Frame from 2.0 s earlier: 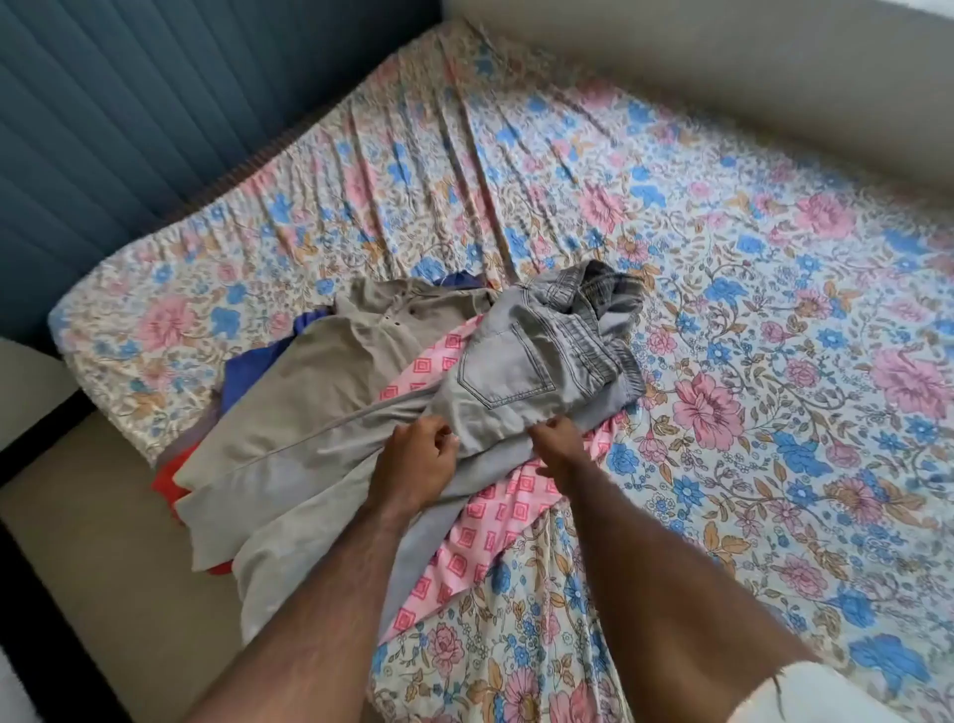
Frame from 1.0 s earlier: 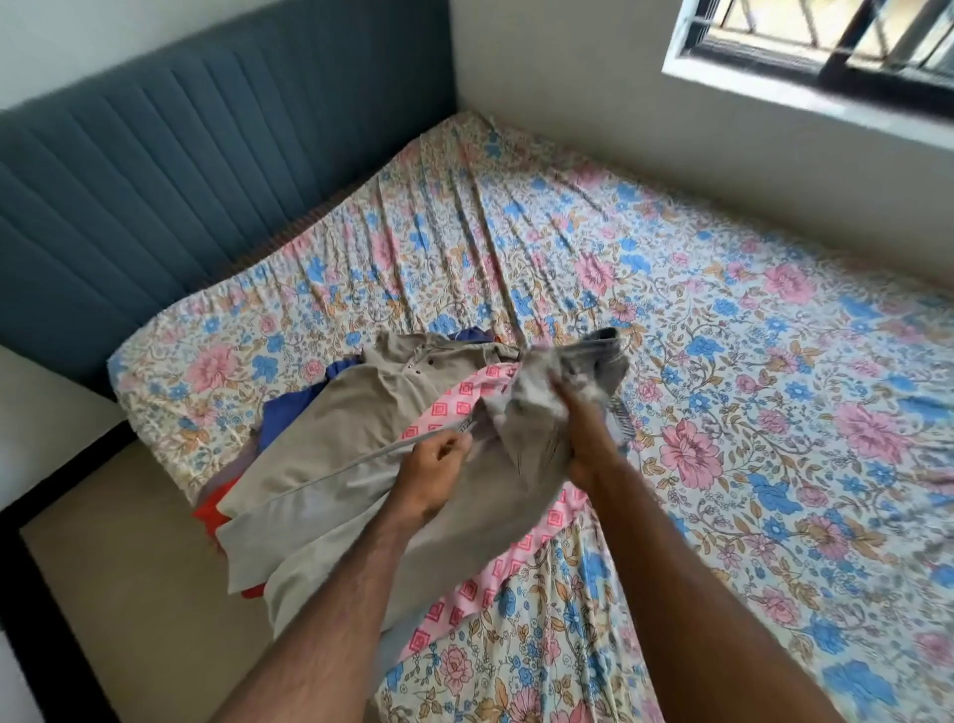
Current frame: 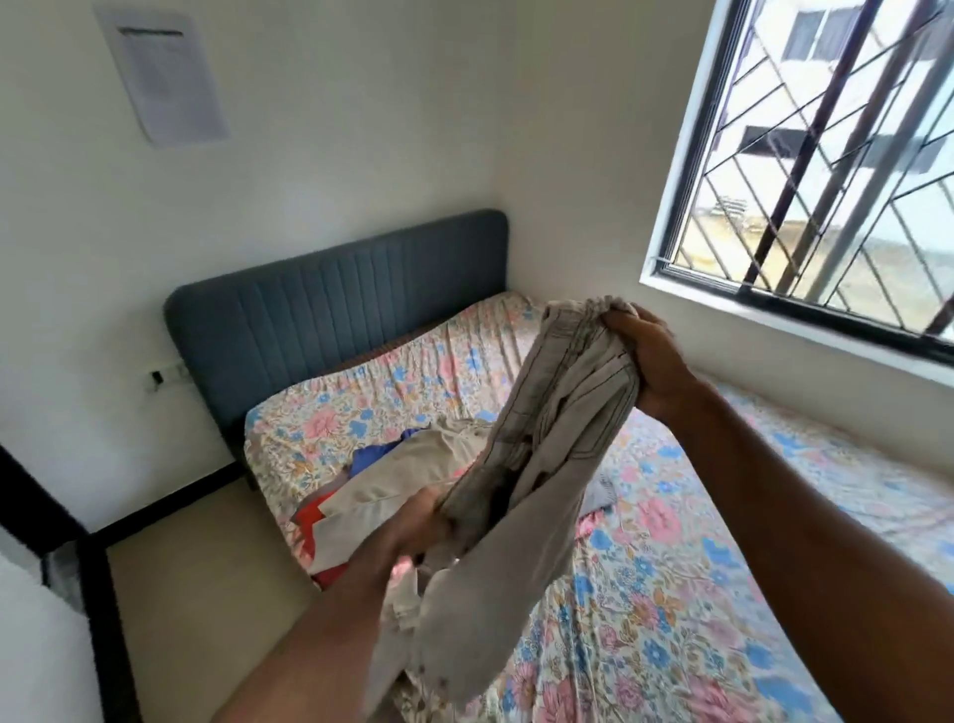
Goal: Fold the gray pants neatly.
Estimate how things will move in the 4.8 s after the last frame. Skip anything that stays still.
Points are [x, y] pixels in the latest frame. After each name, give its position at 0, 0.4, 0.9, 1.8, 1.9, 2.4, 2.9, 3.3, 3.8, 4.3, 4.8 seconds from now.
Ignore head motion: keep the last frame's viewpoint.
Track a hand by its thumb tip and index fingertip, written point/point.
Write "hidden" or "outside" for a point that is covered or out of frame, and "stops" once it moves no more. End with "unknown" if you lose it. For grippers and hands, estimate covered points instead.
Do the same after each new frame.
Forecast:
light gray denim jogger pants: [522, 499] [538, 526] [518, 563] [495, 563] [490, 539] [478, 269] [536, 446] [567, 671] outside [580, 709] [549, 720]
left hand: [459, 526]/[470, 508] [379, 505]/[416, 494] [400, 427]/[383, 426] [350, 402]/[359, 397] [366, 383]/[368, 374] [322, 94]/[330, 76] [388, 457]/[424, 436] outside outside outside outside
right hand: [593, 323]/[587, 318] [699, 394]/[696, 402] [667, 421]/[665, 407] [652, 417]/[644, 412] [623, 393]/[617, 390] [655, 126]/[634, 107] [735, 442]/[728, 429] outside outside outside outside

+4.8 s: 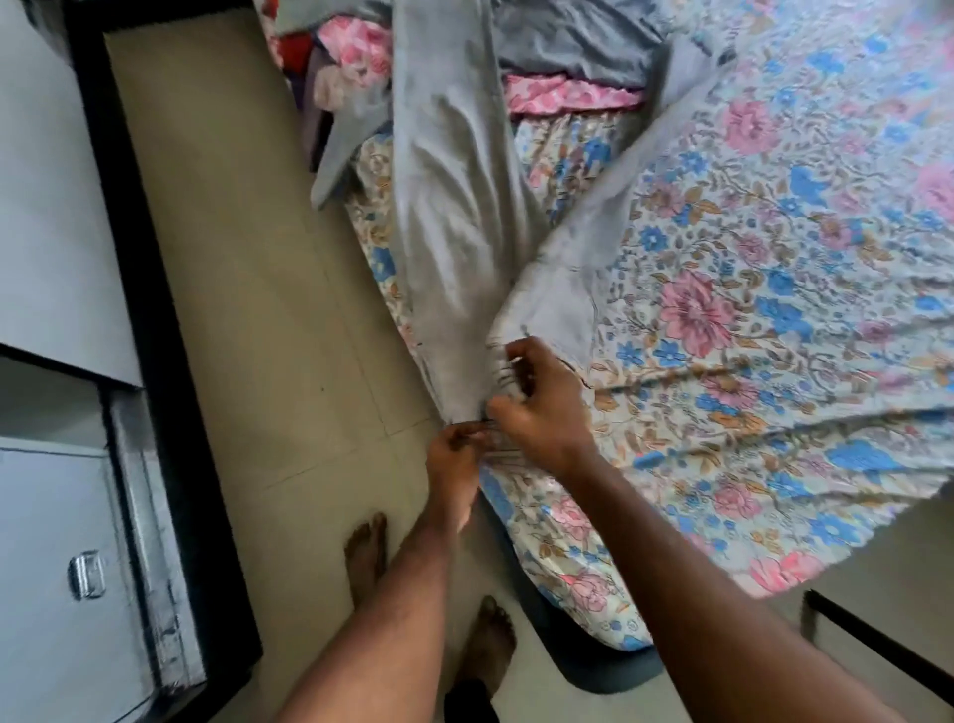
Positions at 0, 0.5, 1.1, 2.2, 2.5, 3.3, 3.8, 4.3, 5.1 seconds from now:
light gray denim jogger pants: [499, 261] [513, 270] [535, 244] [535, 244] [558, 248] [458, 154] [457, 129] [452, 171] [473, 232]
left hand: [487, 446]/[491, 435] [442, 435]/[451, 431] [442, 227]/[434, 229] [610, 33]/[603, 46] [634, 23]/[618, 43] outside outside outside [432, 102]/[424, 117]
right hand: [497, 401]/[499, 368] [446, 452]/[442, 434] [492, 264]/[493, 251] [673, 95]/[700, 115] [681, 91]/[695, 108] outside outside outside [481, 112]/[501, 131]

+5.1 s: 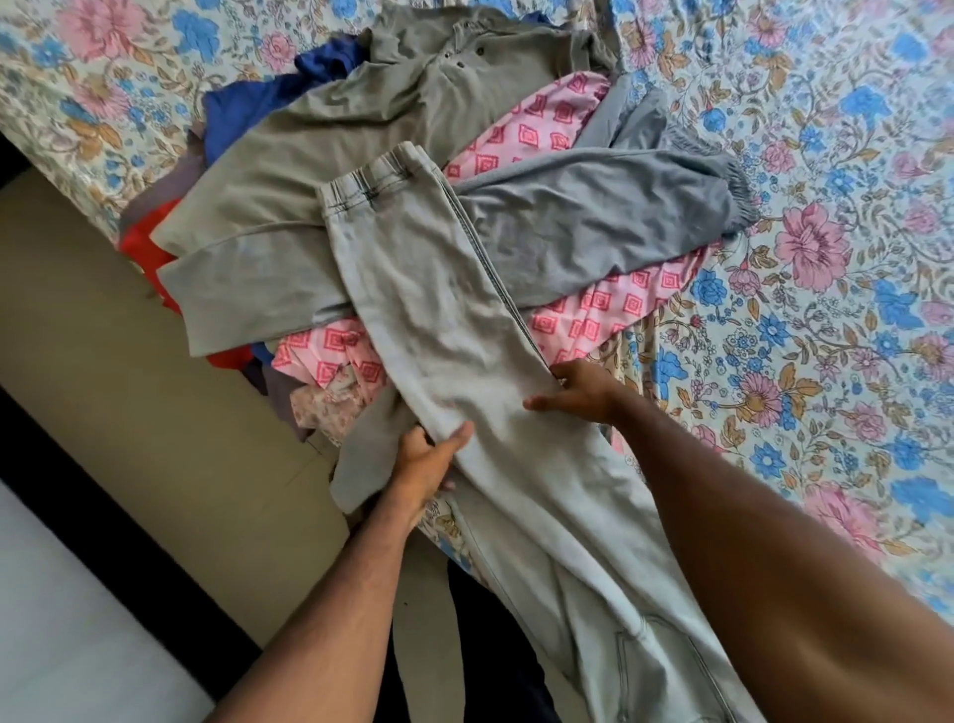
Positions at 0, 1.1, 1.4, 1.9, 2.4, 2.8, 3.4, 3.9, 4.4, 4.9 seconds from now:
light gray denim jogger pants: [522, 447] [514, 453] [515, 451] [519, 456] [493, 420] [495, 403] [499, 383] [547, 503] [540, 508] [533, 498]
left hand: [468, 424]/[459, 431] [563, 642]/[529, 608] [484, 586]/[481, 616] [401, 329]/[368, 318] [347, 206]/[334, 206] [359, 189]/[341, 179] [378, 145]/[353, 106] [486, 524]/[515, 527] [596, 687]/[578, 682] [599, 715]/[561, 710]
right hand: [527, 403]/[546, 389] [594, 517]/[613, 481] [584, 507]/[621, 459] [496, 328]/[511, 292] [401, 170]/[432, 163] [410, 149]/[430, 149] [458, 121]/[469, 97] [617, 524]/[616, 507] [656, 692]/[679, 674] outside

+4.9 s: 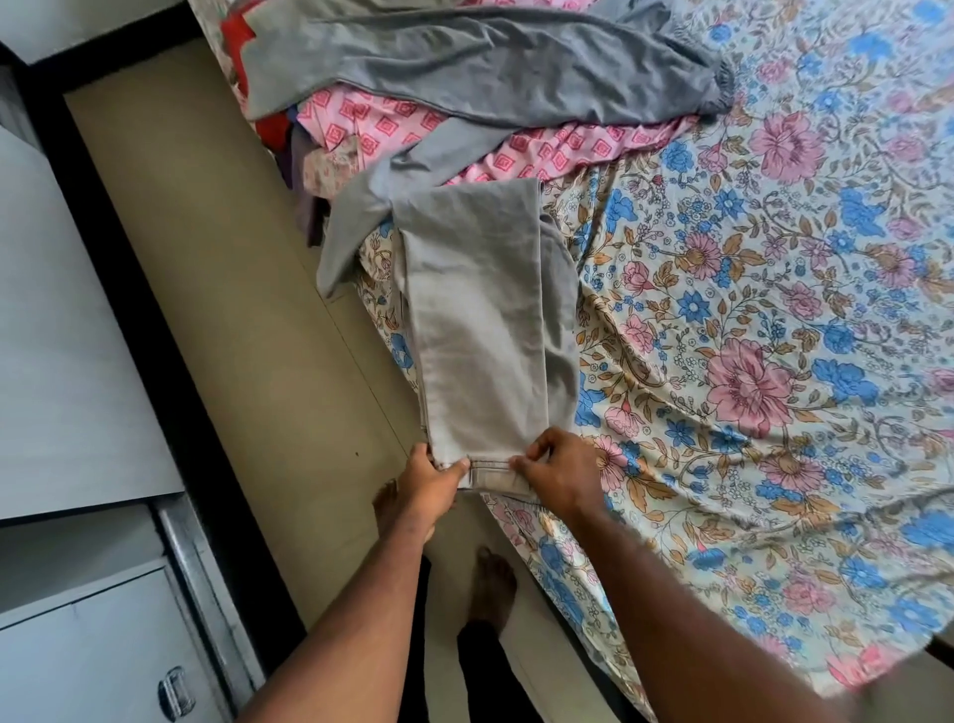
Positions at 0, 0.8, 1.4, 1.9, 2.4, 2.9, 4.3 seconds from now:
light gray denim jogger pants: [484, 335] [481, 312] [472, 303] [487, 196] [471, 226] [474, 314] [471, 296]
left hand: [471, 456]/[443, 454] [423, 266]/[384, 251] [427, 232]/[417, 221] [453, 96]/[437, 76] [410, 188]/[416, 152] [376, 380]/[417, 361] [429, 287]/[417, 293]
right hand: [514, 460]/[530, 460] [533, 281]/[561, 263] [506, 237]/[526, 230] [548, 131]/[574, 117] [550, 216]/[560, 176] [564, 377]/[538, 354] [526, 299]/[534, 329]

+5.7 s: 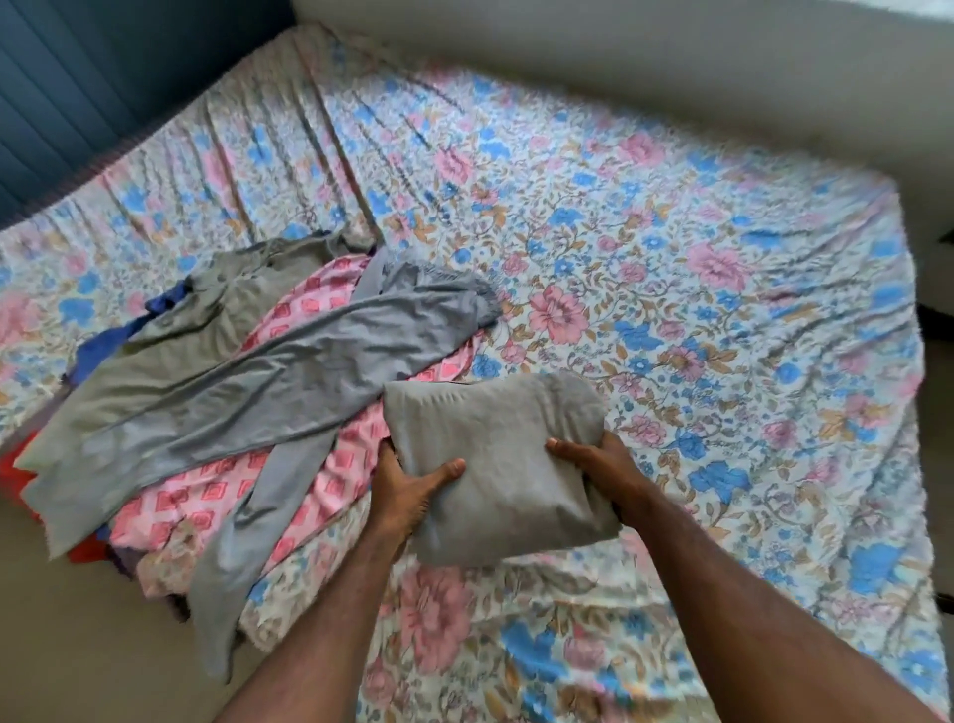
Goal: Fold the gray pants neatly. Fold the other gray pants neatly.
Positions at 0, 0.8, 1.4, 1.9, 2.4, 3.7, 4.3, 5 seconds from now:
light gray denim jogger pants: [502, 467] [724, 341] [746, 365] [746, 357] [733, 354] stops
plain gray sweatpants: [291, 391] [291, 391] [291, 391] [291, 391] [291, 391] [283, 418] [297, 447] [164, 498]
left hand: [465, 463]/[412, 438] [693, 352]/[659, 322] [706, 379]/[681, 346] [670, 367]/[654, 350] [491, 383]/[488, 383] [365, 303]/[362, 313] [247, 368]/[251, 330] unknown
right hand: [546, 442]/[558, 432] [774, 357]/[778, 352] [779, 390]/[815, 393] [745, 370]/[756, 351] [550, 366]/[550, 368] [402, 306]/[406, 302] [300, 401]/[311, 371] unknown

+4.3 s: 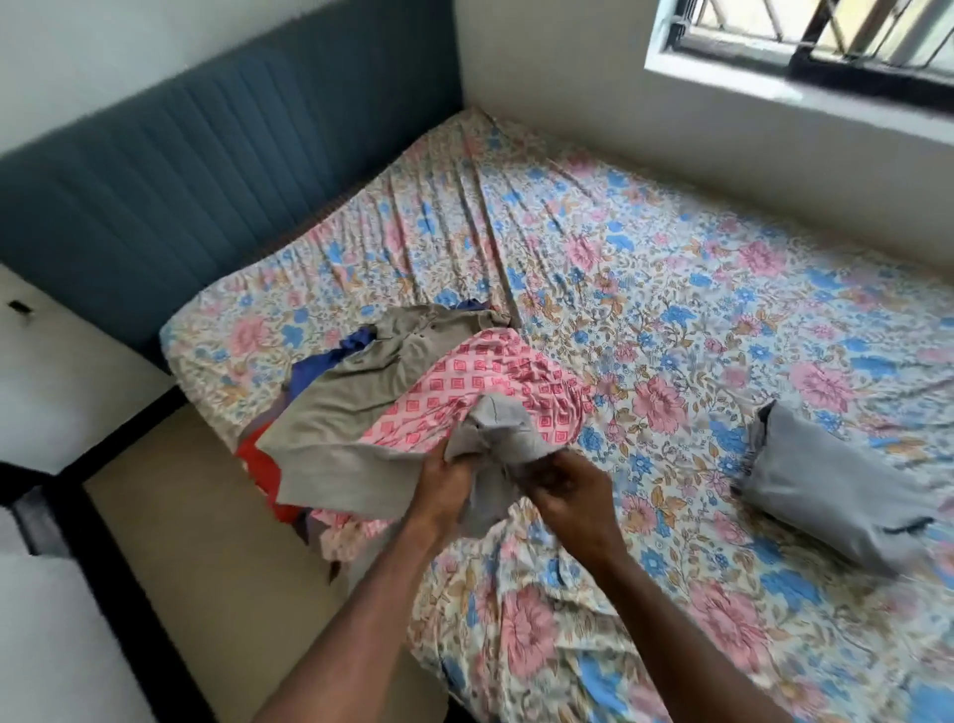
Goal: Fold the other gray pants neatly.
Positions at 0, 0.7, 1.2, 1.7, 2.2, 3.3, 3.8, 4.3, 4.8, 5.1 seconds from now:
plain gray sweatpants: [447, 477] [301, 685] [341, 702] [369, 628] [397, 609] [310, 647] [300, 631] [260, 602] [244, 598] [168, 597]
left hand: [487, 457]/[495, 438] [186, 366]/[267, 406] [328, 542]/[337, 595] [395, 599]/[360, 595] [345, 552]/[360, 576] [72, 521]/[1, 536] [45, 521]/[38, 507] [54, 474]/[17, 466] outside/[15, 499] outside
right hand: [515, 483]/[521, 465] [304, 544]/[304, 405] [335, 457]/[310, 466] [352, 405]/[345, 395] [486, 361]/[457, 336] [578, 394]/[555, 411] [537, 403]/[543, 405] [470, 387]/[461, 383] [488, 370]/[460, 377] [356, 372]/[368, 330]

